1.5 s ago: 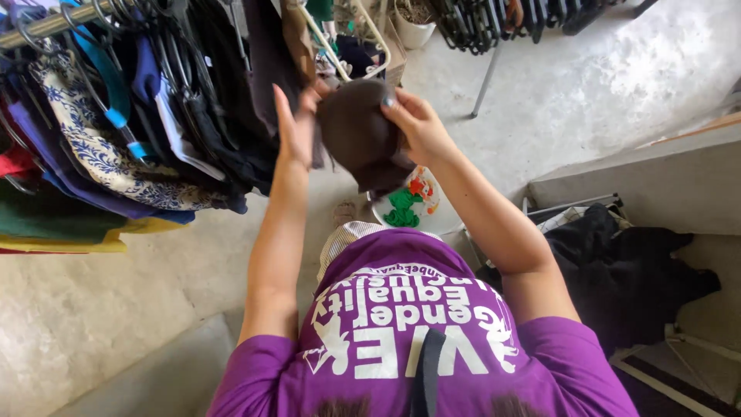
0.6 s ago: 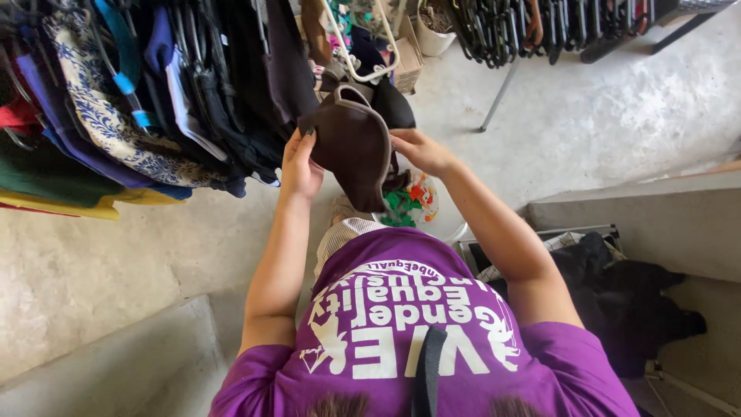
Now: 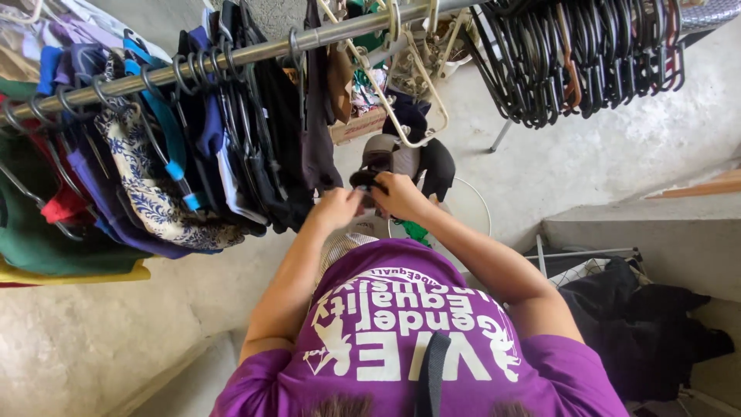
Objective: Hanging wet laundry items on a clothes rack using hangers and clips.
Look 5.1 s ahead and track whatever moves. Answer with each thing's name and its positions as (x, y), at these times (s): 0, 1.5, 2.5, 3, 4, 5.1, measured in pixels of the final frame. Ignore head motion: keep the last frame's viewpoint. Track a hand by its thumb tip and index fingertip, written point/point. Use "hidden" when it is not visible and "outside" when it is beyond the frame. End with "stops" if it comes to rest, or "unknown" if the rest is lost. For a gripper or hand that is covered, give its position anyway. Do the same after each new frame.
dark brown padded bra: (368, 185) (341, 110) (339, 117) (351, 113) (343, 107) (339, 116)
white rectangular clip hanger: (388, 64) (395, 64) (396, 67) (387, 55) (405, 72) (398, 67)
left hand: (359, 188)/(354, 193) (368, 103)/(366, 99) (377, 102)/(374, 96) (377, 112)/(375, 113) (366, 83)/(358, 90) (374, 106)/(369, 106)
right hand: (372, 191)/(375, 190) (359, 78)/(361, 65) (359, 83)/(364, 66) (360, 75)/(360, 59) (365, 61)/(367, 57) (355, 78)/(365, 67)

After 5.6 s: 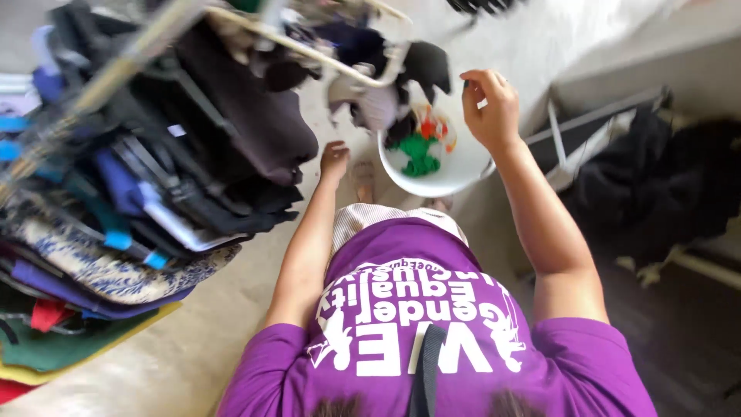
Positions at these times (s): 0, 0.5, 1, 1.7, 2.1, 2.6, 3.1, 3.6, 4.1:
dark bra with thin straps: (399, 127) (399, 127) (402, 131) (482, 147) (471, 188) (517, 105) (394, 85) (376, 109) (332, 73)
white rectangular clip hanger: (313, 35) (313, 35) (313, 35) (313, 35) (313, 35) (307, 15) outside (266, 3) outside
left hand: (346, 146)/(341, 138) (421, 192)/(423, 190) (415, 138)/(411, 130) (478, 175)/(480, 175) (488, 209)/(490, 205) (324, 6)/(313, 1) outside (310, 22)/(286, 18) (302, 22)/(287, 15)
right hand: (471, 87)/(464, 79) (494, 175)/(492, 172) (465, 180)/(463, 175) (505, 159)/(509, 155) (508, 198)/(507, 191) (487, 81)/(476, 67) (367, 47)/(349, 25) (359, 72)/(341, 61) (333, 45)/(323, 32)

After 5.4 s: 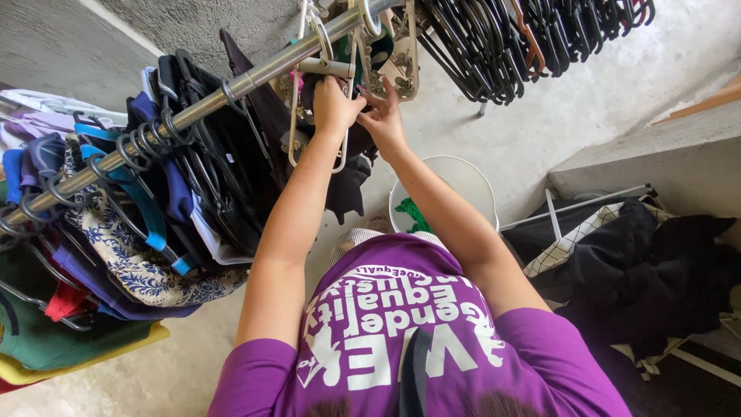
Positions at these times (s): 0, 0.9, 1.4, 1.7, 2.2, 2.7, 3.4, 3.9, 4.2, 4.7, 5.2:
dark bra with thin straps: (359, 137) (328, 144) stops
white and orange patterned garment: (439, 194) (439, 194) (439, 194) (439, 194) (439, 194) (439, 194) (437, 202) (500, 229) (449, 259) (374, 223) (363, 168)
green shirt: (411, 214) (411, 214) (411, 214) (411, 214) (411, 214) (411, 214) (434, 221) (441, 265) (424, 309) (346, 271) (359, 247)
white rectangular clip hanger: (324, 72) (305, 78) (258, 118) (263, 117) (264, 140) stops
left hand: (362, 97)/(341, 87) (282, 73)/(280, 67) (236, 122)/(234, 127) (246, 130)/(239, 124) (395, 200)/(386, 187) (426, 233)/(427, 228) (432, 231)/(429, 221) (451, 269)/(455, 260) (435, 259)/(424, 243) (354, 238)/(338, 221) (377, 192)/(351, 178)
right hand: (360, 115)/(385, 77) (334, 119)/(332, 91) (302, 143)/(291, 116) (337, 149)/(324, 130) (483, 220)/(478, 215) (448, 234)/(447, 236) (443, 220)/(444, 220) (513, 221)/(513, 216) (458, 258)/(448, 256) (405, 206)/(392, 206) (356, 132)/(347, 134)

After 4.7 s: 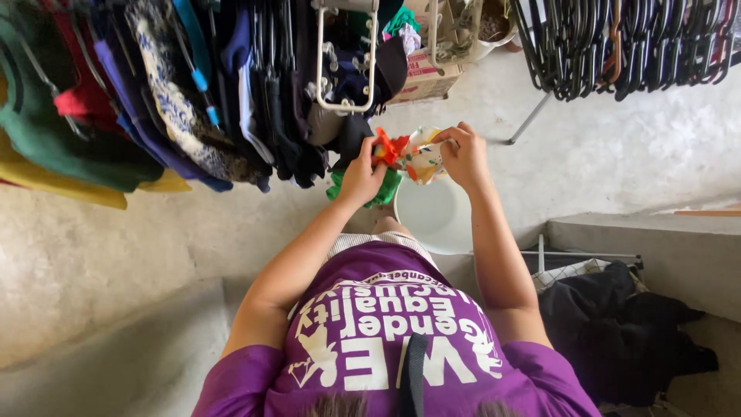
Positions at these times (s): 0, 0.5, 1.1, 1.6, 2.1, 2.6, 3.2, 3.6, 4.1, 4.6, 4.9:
white and orange patterned garment: (409, 154) (424, 94) (431, 65) (398, 50) (407, 45) (417, 59) (405, 54) (408, 55) stops
green shirt: (365, 188) (386, 174) (416, 133) (412, 111) (396, 103) (403, 109) (391, 96) (396, 96) (398, 83) (396, 89) (395, 95)
white rectangular clip hanger: (347, 29) (347, 29) (347, 29) (344, 19) (349, 19) (358, 14) (350, 17) (348, 15) (349, 19) (352, 13) (353, 13)
left hand: (385, 161)/(377, 138) (428, 123)/(404, 107) (428, 76)/(420, 65) (391, 52)/(387, 55) (379, 53)/(368, 47) (388, 55)/(384, 53) (376, 41)/(373, 37) (390, 43)/(377, 36) (391, 26)/(369, 11) (399, 33)/(373, 16) (408, 65)/(388, 36)
right hand: (448, 145)/(436, 140) (440, 49)/(433, 45) (429, 23)/(419, 20) outside outside outside (389, 7)/outside (390, 8)/(384, 6) (387, 16)/(382, 17) (390, 13)/(384, 13) (394, 18)/(389, 13)

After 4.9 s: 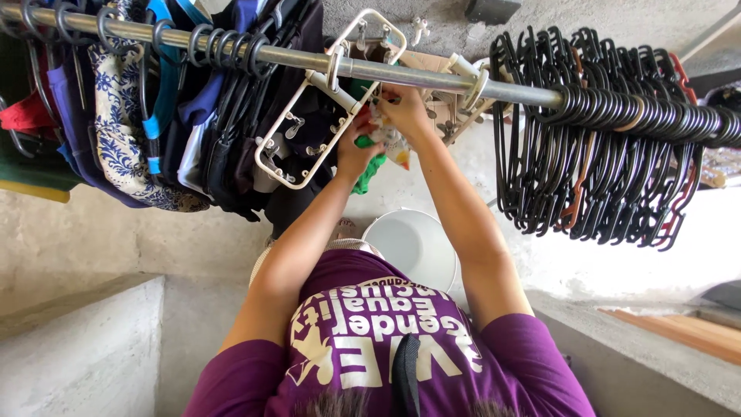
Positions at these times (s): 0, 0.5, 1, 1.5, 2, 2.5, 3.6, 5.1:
green shirt: (368, 164) (376, 213) (373, 291) (432, 351) (541, 368) (516, 386) (428, 274) (477, 298)
left hand: (384, 147)/(371, 114) (365, 204)/(365, 180) (352, 304)/(367, 265) (411, 330)/(412, 314) (484, 324)/(483, 319) (482, 380)/(494, 371) (424, 218)/(424, 213) (529, 325)/(543, 321)
right hand: (379, 102)/(376, 94) (424, 198)/(425, 195) (392, 273)/(389, 263) (525, 359)/(529, 359) outside/(724, 409) (612, 339)/(603, 323) (453, 269)/(449, 262) (505, 337)/(515, 322)

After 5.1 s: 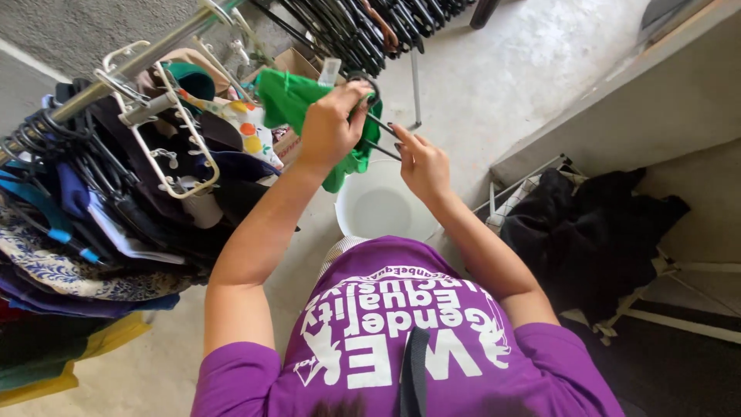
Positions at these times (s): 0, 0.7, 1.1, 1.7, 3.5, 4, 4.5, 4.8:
green shirt: (313, 122) (370, 171) (403, 181) (420, 187) (249, 141) (250, 122) (285, 128) (285, 128)
black plastic hanger: (368, 114) (401, 89) (423, 126) (432, 115) hidden hidden hidden hidden
left hand: (365, 105)/(369, 92) (362, 92)/(346, 98) (376, 121)/(367, 126) (331, 136)/(324, 123) unknown
right hand: (405, 148)/(394, 128) (447, 152)/(454, 141) (463, 157)/(467, 147) (473, 138)/(473, 127) (241, 122)/(219, 95) (250, 94)/(233, 67) (324, 119)/(321, 99) (419, 213)/(423, 211)

